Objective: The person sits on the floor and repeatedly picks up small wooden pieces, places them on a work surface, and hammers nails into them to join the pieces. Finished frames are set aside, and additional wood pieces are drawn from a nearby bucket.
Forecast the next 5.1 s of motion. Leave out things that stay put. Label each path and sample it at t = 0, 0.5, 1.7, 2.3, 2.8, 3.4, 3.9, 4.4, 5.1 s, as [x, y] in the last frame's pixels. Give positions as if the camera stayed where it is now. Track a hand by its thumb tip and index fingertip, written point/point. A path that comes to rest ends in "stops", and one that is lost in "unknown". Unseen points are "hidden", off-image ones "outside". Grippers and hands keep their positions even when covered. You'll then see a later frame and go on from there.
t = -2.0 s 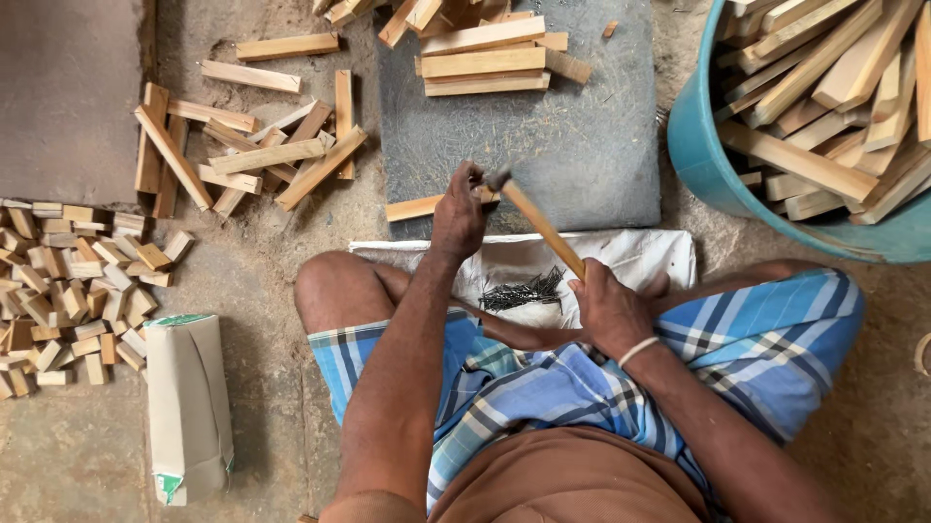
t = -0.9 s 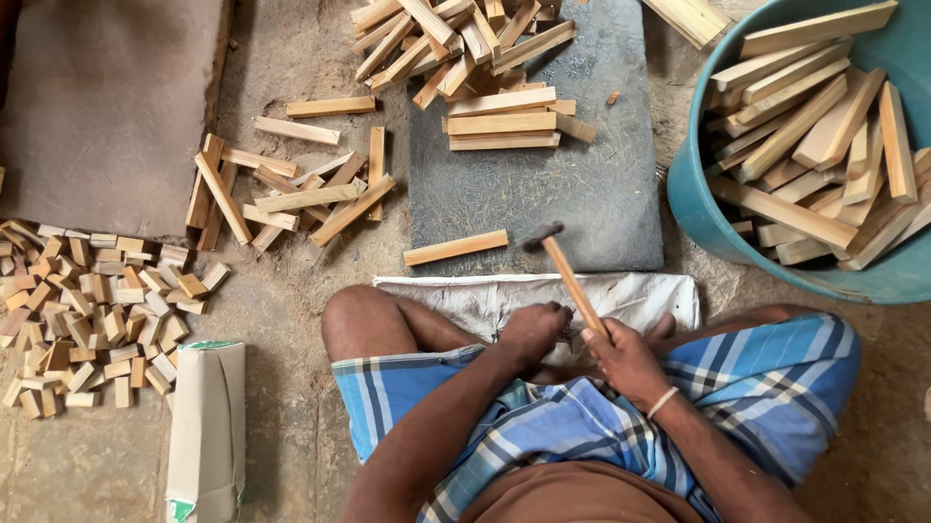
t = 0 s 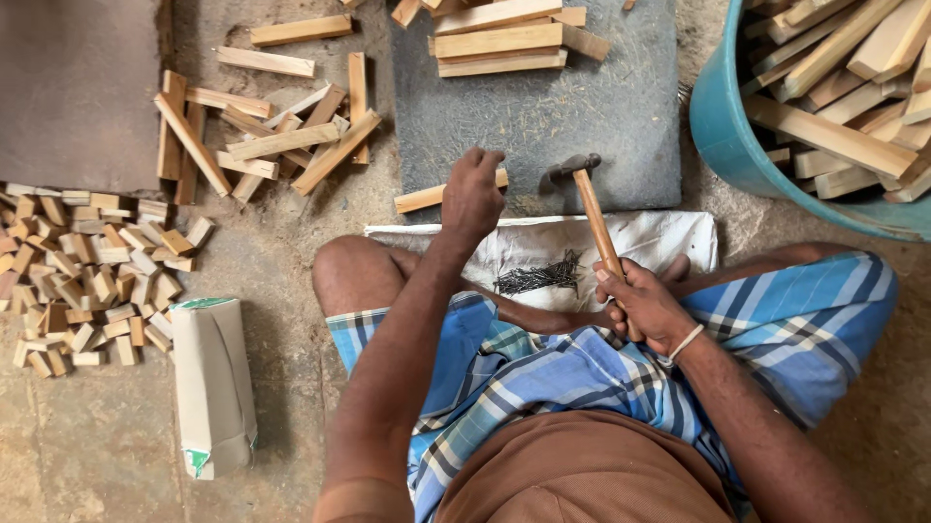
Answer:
hammer with wooden handle: [599, 230] [581, 213] [638, 220] [634, 209] [636, 205] [614, 218] [588, 207] [594, 210] [591, 219]
wooden stick: [449, 190] [445, 197] [283, 143] [241, 130] stops
pale wooden stick: [498, 15] [498, 15] [498, 15] [502, 89] [505, 149] [461, 172] [461, 172] [461, 172] [449, 181]
wooden stick: [498, 41] [498, 41] [498, 41] [504, 80] [478, 113] stops
wooden stick: hidden hidden hidden [496, 70] [467, 93] stops
brownish wooden stick: hidden hidden hidden [566, 33] [548, 51] stops
left hand: [493, 178]/[497, 163] [497, 184]/[494, 151] [394, 147]/[387, 107] [522, 104]/[515, 48] [506, 165]/[491, 137] [523, 223]/[537, 203] [553, 267]/[562, 256] [553, 252]/[552, 238] [491, 169]/[492, 146]
right hand: [601, 273]/[595, 275] [597, 273]/[607, 258] [668, 274]/[668, 231] [674, 256]/[674, 216] [665, 246]/[665, 208] [618, 255]/[614, 264] [600, 255]/[602, 266] [597, 259]/[598, 262] [597, 268]/[590, 265]

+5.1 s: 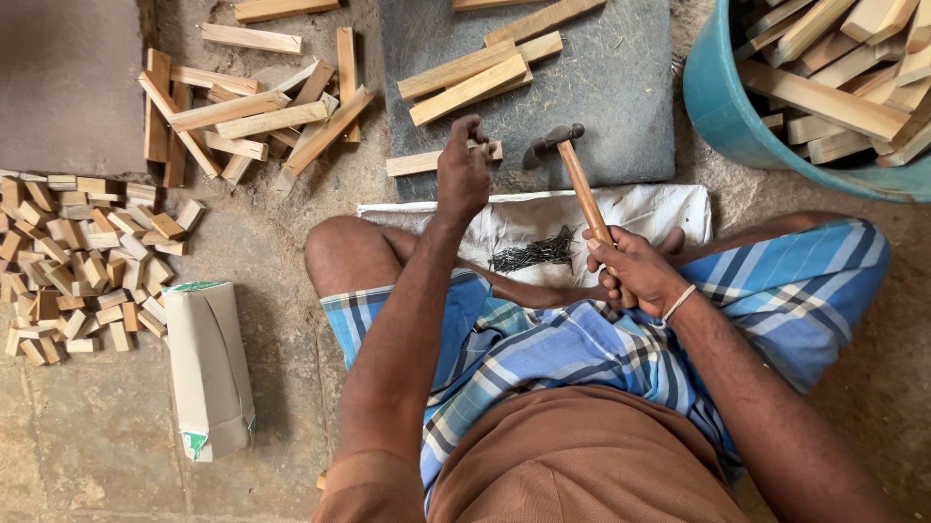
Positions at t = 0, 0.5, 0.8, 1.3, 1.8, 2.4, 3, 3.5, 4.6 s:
hammer with wooden handle: [585, 196] [573, 180] [554, 186] [551, 179] [605, 191] [577, 198] [581, 195] [580, 192] [583, 181]
pale wooden stick: [441, 160] [442, 162] [442, 161] [443, 160] [479, 149] [445, 166] [445, 166] [441, 173] [439, 170]
left hand: [483, 148]/[484, 123] [493, 149]/[490, 131] [493, 148]/[489, 131] [490, 146]/[486, 119] [439, 139]/[415, 130] [543, 253]/[554, 245] [498, 182]/[505, 178] [497, 157]/[493, 130] [478, 166]/[484, 136]
right hand: [591, 245]/[584, 243] [585, 238]/[593, 229] [579, 237]/[593, 223] [579, 235]/[594, 218] [607, 238]/[609, 251] [585, 246]/[587, 253] [585, 248]/[584, 249] [588, 238]/[593, 251] [599, 243]/[614, 242]

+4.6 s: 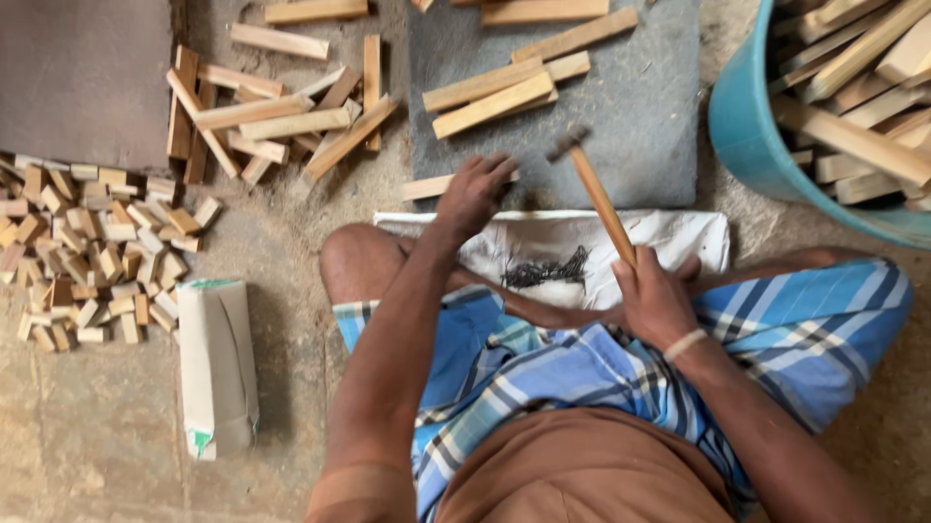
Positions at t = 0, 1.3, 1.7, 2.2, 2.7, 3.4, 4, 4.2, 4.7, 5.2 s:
hammer with wooden handle: [601, 200] [581, 213] [598, 214] [597, 207] [600, 211] [602, 193] [626, 203] [629, 212] [596, 214] [601, 212]
pale wooden stick: [457, 182] [290, 104] stops
wooden stick: [493, 105] [493, 105] [493, 105] [464, 162] [463, 168] [466, 169] [474, 158] [501, 147] [477, 169] [477, 169]
left hand: [495, 178]/[504, 150] [561, 270]/[569, 258] [553, 257]/[575, 240] [497, 173]/[505, 158] [520, 163]/[517, 140] [524, 174]/[515, 134] [522, 142]/[522, 117] [468, 135]/[441, 115] [561, 271]/[571, 263] [559, 262]/[566, 252]
right hand: [613, 264]/[628, 263] [589, 260]/[589, 270] [597, 258]/[599, 264] [596, 255]/[597, 263] [604, 258]/[602, 268] [618, 258]/[633, 239] [632, 253]/[633, 266] [630, 259]/[630, 273] [598, 263]/[605, 277] [599, 262]/[597, 266]

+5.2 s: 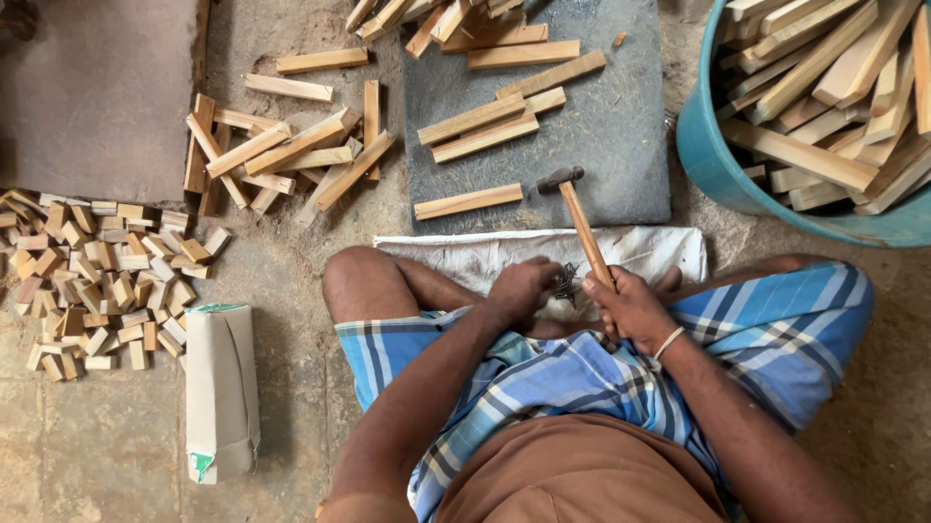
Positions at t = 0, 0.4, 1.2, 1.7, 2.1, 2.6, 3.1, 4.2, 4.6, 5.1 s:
hammer with wooden handle: [586, 235] [584, 234] [615, 222] [599, 225] [616, 240] [617, 235] [581, 237] [589, 227] [572, 228] [567, 224]
wooden stick: [468, 200] [465, 205] [466, 208] [423, 215] [297, 174] stops
wooden stick: [471, 119] [471, 119] [471, 119] [471, 119] [479, 120] [498, 199] [477, 199] [465, 211] stops
left hand: [550, 284]/[557, 275] [514, 188]/[515, 171] [514, 199]/[508, 169] [469, 191]/[482, 175] [471, 150]/[457, 118] [468, 203]/[472, 176] [566, 286]/[571, 278] [523, 200]/[515, 174] [523, 197]/[514, 175] [507, 200]/[497, 162]
right hand: [587, 282]/[586, 287] [588, 277]/[593, 294] [620, 284]/[631, 270] [612, 282]/[621, 274] [626, 287]/[624, 295] [627, 280]/[624, 285] [591, 281]/[591, 288] [597, 280]/[604, 278] [594, 280]/[609, 260] [603, 272]/[617, 263]

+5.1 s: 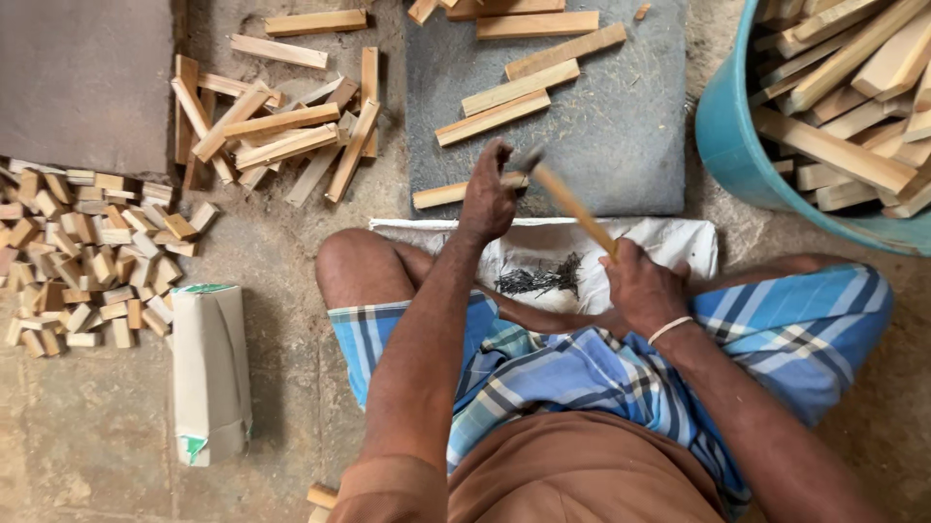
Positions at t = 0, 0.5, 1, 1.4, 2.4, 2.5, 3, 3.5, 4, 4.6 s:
hammer with wooden handle: [573, 209] [637, 223] [579, 222] [579, 224] [594, 227] [594, 228] [593, 225] [596, 227] [597, 229] [585, 207]
wooden stick: [467, 190] [498, 172] [465, 187] stops
left hand: [511, 180]/[502, 140] [459, 155]/[431, 135] [549, 280]/[556, 270] [540, 282]/[551, 272] [530, 200]/[525, 191] [555, 194]/[552, 176] [548, 274]/[557, 266] [507, 188]/[506, 169] [508, 177]/[509, 157] [508, 177]/[510, 155]
right hand: [608, 261]/[623, 252] [639, 275]/[633, 294] [589, 269]/[592, 283] [592, 271]/[591, 284] [600, 274]/[597, 280] [597, 273]/[594, 282] [596, 269]/[596, 283] [600, 272]/[590, 275] [594, 273]/[596, 285] [604, 260]/[617, 248]

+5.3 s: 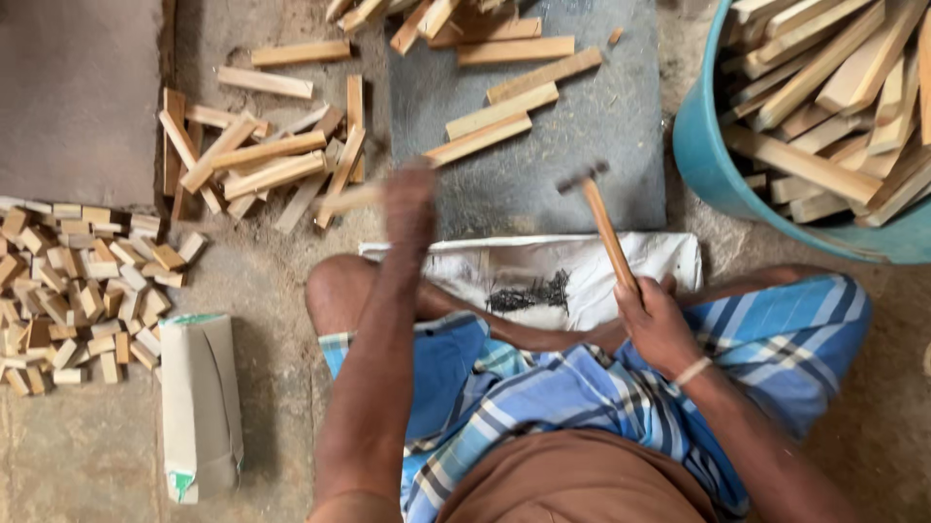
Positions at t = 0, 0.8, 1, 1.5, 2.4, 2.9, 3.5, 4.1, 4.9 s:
hammer with wooden handle: [608, 234] [612, 238] [614, 237] [612, 237] [593, 235] [592, 239] [578, 223] [581, 225] [563, 232]
wooden stick: [375, 193] [269, 164] stops
wooden stick: [477, 141] [485, 193] [484, 192] [486, 190] [457, 192] stops
left hand: [432, 180]/[441, 161] [447, 206]/[454, 196] [461, 207]/[466, 187] [510, 244]/[520, 233] [490, 197]/[495, 186] [510, 193]/[506, 169] [512, 195]/[508, 175] [509, 192]/[513, 168] [547, 288]/[549, 281]
right hand: [614, 287]/[618, 301] [612, 284]/[617, 300] [612, 279]/[616, 296] [612, 281]/[615, 298] [597, 279]/[598, 291] [593, 280]/[595, 293] [596, 272]/[609, 262] [595, 282]/[605, 279] [571, 277]/[572, 290]

